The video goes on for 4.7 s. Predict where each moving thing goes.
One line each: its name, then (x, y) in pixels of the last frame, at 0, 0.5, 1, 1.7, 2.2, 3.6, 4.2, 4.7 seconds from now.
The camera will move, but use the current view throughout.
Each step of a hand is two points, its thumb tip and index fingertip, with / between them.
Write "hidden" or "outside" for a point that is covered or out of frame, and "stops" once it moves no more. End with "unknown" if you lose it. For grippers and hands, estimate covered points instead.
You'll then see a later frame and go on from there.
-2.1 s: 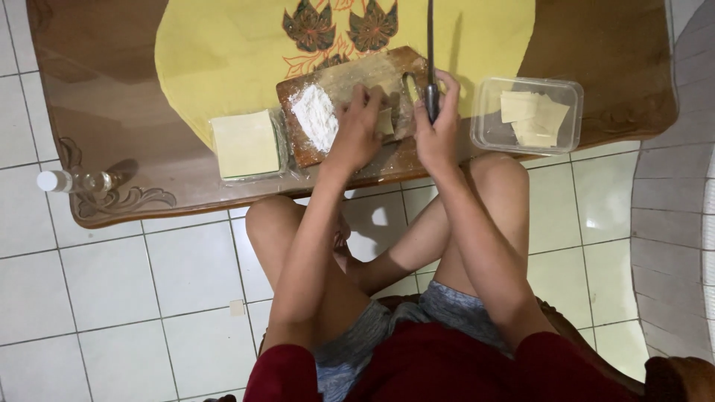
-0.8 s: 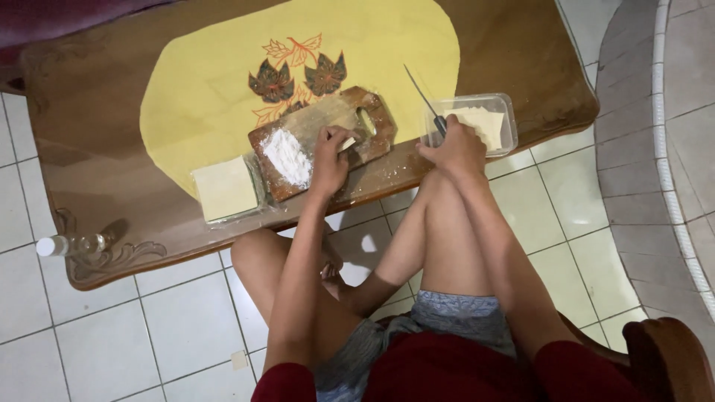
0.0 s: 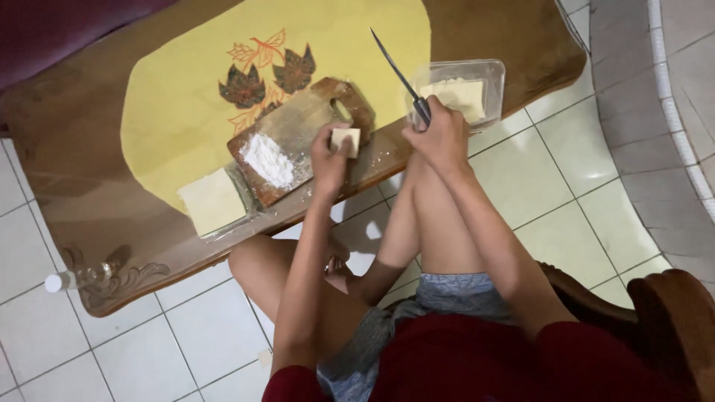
black-handled kitchen knife: (403, 80) (420, 97) (379, 98) (379, 105) (384, 102) (391, 91) (384, 98) (357, 89)
large square wonton wrapper: (212, 202) (212, 202) (212, 202) (212, 202) (207, 205) (213, 186) (286, 150) (319, 146)
left hand: (350, 139)/(350, 126) (424, 105)/(427, 78) (288, 167)/(292, 157) (214, 195)/(207, 188) (247, 200)/(191, 195) (202, 188)/(193, 184) (256, 143)/(254, 135) (291, 139)/(292, 128)
right hand: (411, 129)/(424, 125) (418, 127)/(433, 134) (402, 134)/(410, 130) (407, 135)/(409, 130) (408, 135)/(410, 125) (406, 126)/(414, 121) (388, 128)/(397, 124) (348, 149)/(362, 140)

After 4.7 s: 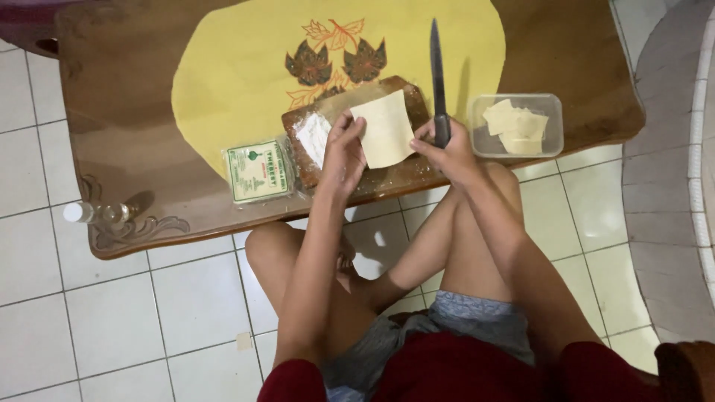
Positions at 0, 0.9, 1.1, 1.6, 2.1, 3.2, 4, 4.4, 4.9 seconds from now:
black-handled kitchen knife: (438, 83) (397, 110) (378, 137) (371, 121) (386, 110) (369, 112) stops
large square wonton wrapper: (383, 130) (384, 114) (378, 120) (364, 121) (370, 122) (340, 130) (336, 134) (345, 128) (343, 126)
left hand: (358, 116)/(360, 105) (379, 130)/(387, 112) (370, 129)/(382, 106) (362, 137)/(370, 119) (365, 140)/(368, 118) (347, 134)/(352, 113) (336, 129)/(347, 113) (348, 132)/(358, 120) (340, 131)/(350, 116)
right hand: (410, 140)/(427, 135) (394, 153)/(405, 153) (393, 154)/(398, 166) (393, 142)/(399, 158) (403, 133)/(399, 142) (377, 140)/(384, 159) (389, 130)/(390, 155) (378, 138)/(382, 162) (378, 136)/(377, 149)

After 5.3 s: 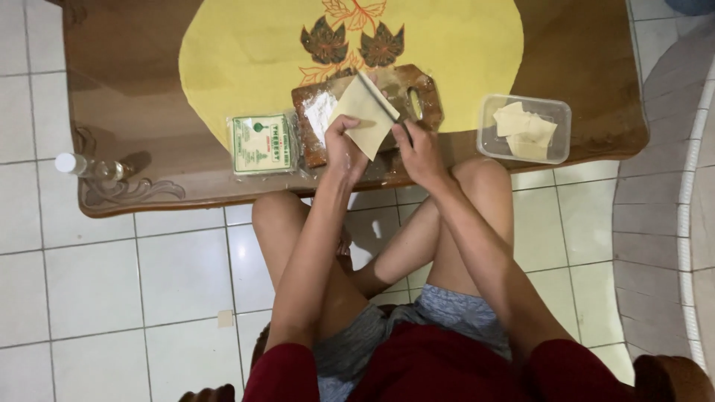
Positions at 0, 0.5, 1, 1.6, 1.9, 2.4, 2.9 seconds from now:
black-handled kitchen knife: (381, 103) (361, 120) (379, 102) (381, 103) hidden hidden hidden
right hand: (391, 126)/(396, 135) (383, 139)/(387, 152) (391, 127)/(393, 145) (387, 127)/(391, 131) (385, 133)/(389, 145) (395, 128)/(393, 144) (396, 126)/(392, 135)

